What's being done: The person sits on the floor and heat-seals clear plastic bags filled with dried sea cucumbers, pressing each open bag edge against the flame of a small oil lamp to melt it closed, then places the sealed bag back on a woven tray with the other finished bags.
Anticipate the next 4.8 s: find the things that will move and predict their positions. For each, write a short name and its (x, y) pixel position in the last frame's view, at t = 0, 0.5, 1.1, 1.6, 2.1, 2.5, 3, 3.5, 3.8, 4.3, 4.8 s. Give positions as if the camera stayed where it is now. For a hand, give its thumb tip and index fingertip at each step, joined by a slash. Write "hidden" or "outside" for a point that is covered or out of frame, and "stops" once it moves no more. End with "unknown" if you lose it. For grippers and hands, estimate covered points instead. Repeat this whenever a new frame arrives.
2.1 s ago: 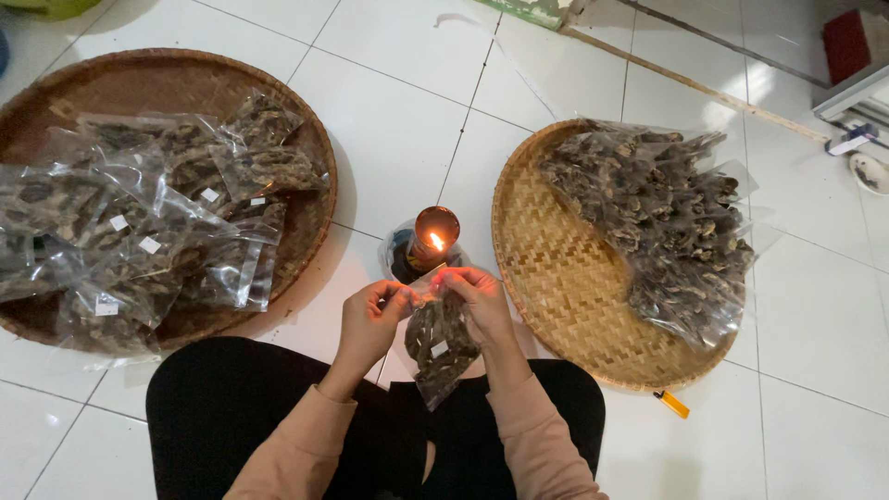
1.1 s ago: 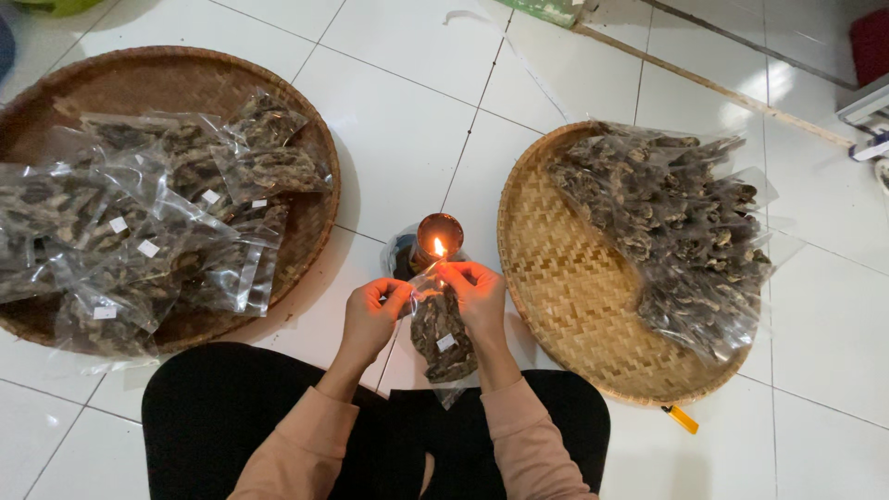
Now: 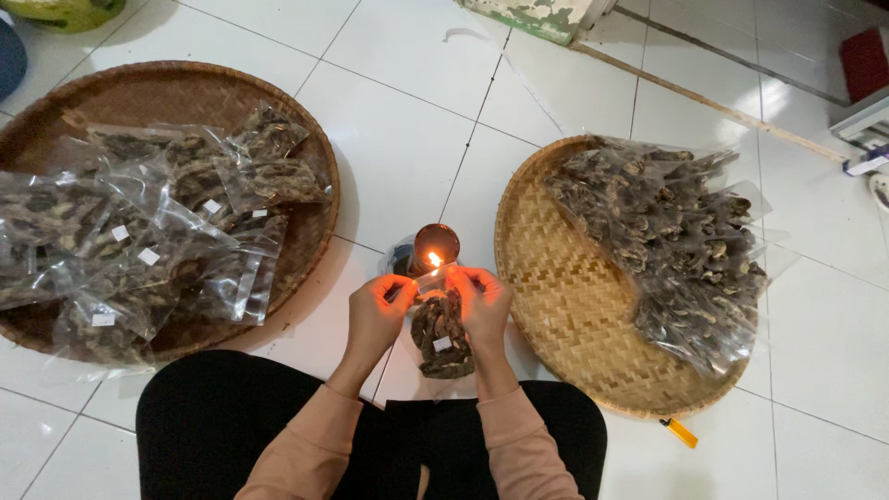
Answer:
clear plastic bag of dried sea cucumbers: (442, 331) (447, 329) (439, 331) (429, 335) (438, 329) (443, 327) (448, 325) (451, 322) (453, 320) (457, 320) (460, 318)
left hand: (412, 284)/(411, 288) (416, 282)/(411, 283) (404, 289)/(403, 287) (394, 291)/(393, 293) (405, 282)/(404, 284) (411, 280)/(409, 283) stops
right hand: (455, 272)/(451, 276) (463, 269)/(460, 270) (451, 272)/(448, 274) (441, 274)/(436, 278) (452, 270)/(449, 274) (458, 266)/(456, 266) (467, 262)/(464, 261) (471, 257)/(469, 260) (475, 255)/(473, 257) (481, 255)/(478, 257) (484, 254)/(482, 256)

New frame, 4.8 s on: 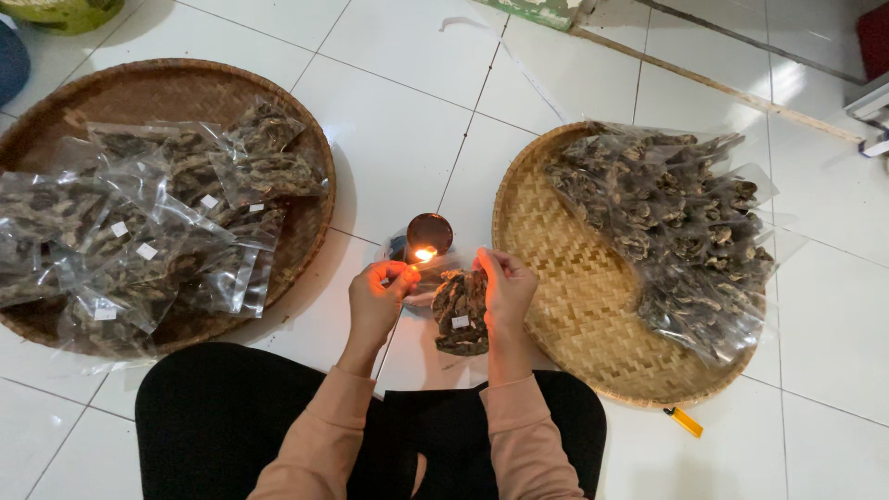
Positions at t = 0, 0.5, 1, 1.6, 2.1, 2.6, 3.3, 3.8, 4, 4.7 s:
clear plastic bag of dried sea cucumbers: (460, 310) (465, 308) (468, 307) (471, 308) (473, 308) (483, 306) (473, 305) (465, 304) (462, 306) (445, 310)
left hand: (414, 269)/(411, 276) (416, 269)/(417, 267) (420, 264)/(420, 260) (427, 267)/(423, 264) (428, 263)/(426, 266) (438, 260)/(436, 258) (428, 261)/(428, 261) (416, 262)/(413, 258) (411, 264)/(408, 260) (391, 270)/(386, 265)
right hand: (483, 245)/(480, 247) (489, 244)/(486, 246) (496, 243)/(493, 247) (504, 244)/(499, 248) (505, 243)/(500, 250) (518, 242)/(513, 248) (506, 242)/(502, 244) (495, 241)/(491, 244) (490, 241)/(487, 245) (470, 244)/(466, 246)

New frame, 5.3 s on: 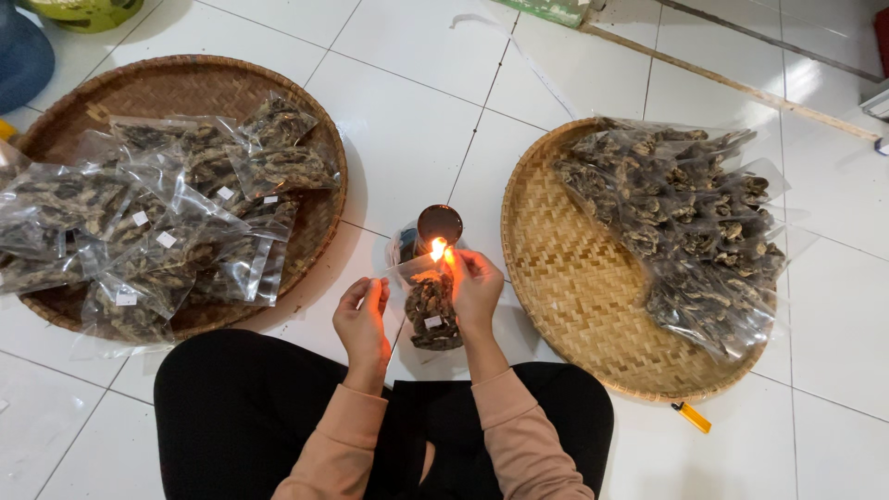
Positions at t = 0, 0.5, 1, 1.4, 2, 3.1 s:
clear plastic bag of dried sea cucumbers: (432, 308) (451, 301) (477, 296) (473, 297) (445, 303) (395, 331)
left hand: (375, 274)/(374, 274) (400, 258)/(396, 255) (434, 250)/(435, 246) (429, 249)/(428, 244) (391, 258)/(388, 257) (365, 323)/(359, 321)
right hand: (450, 243)/(447, 243) (476, 234)/(473, 236) (512, 233)/(508, 237) (507, 232)/(503, 236) (467, 237)/(462, 241) (441, 338)/(484, 289)

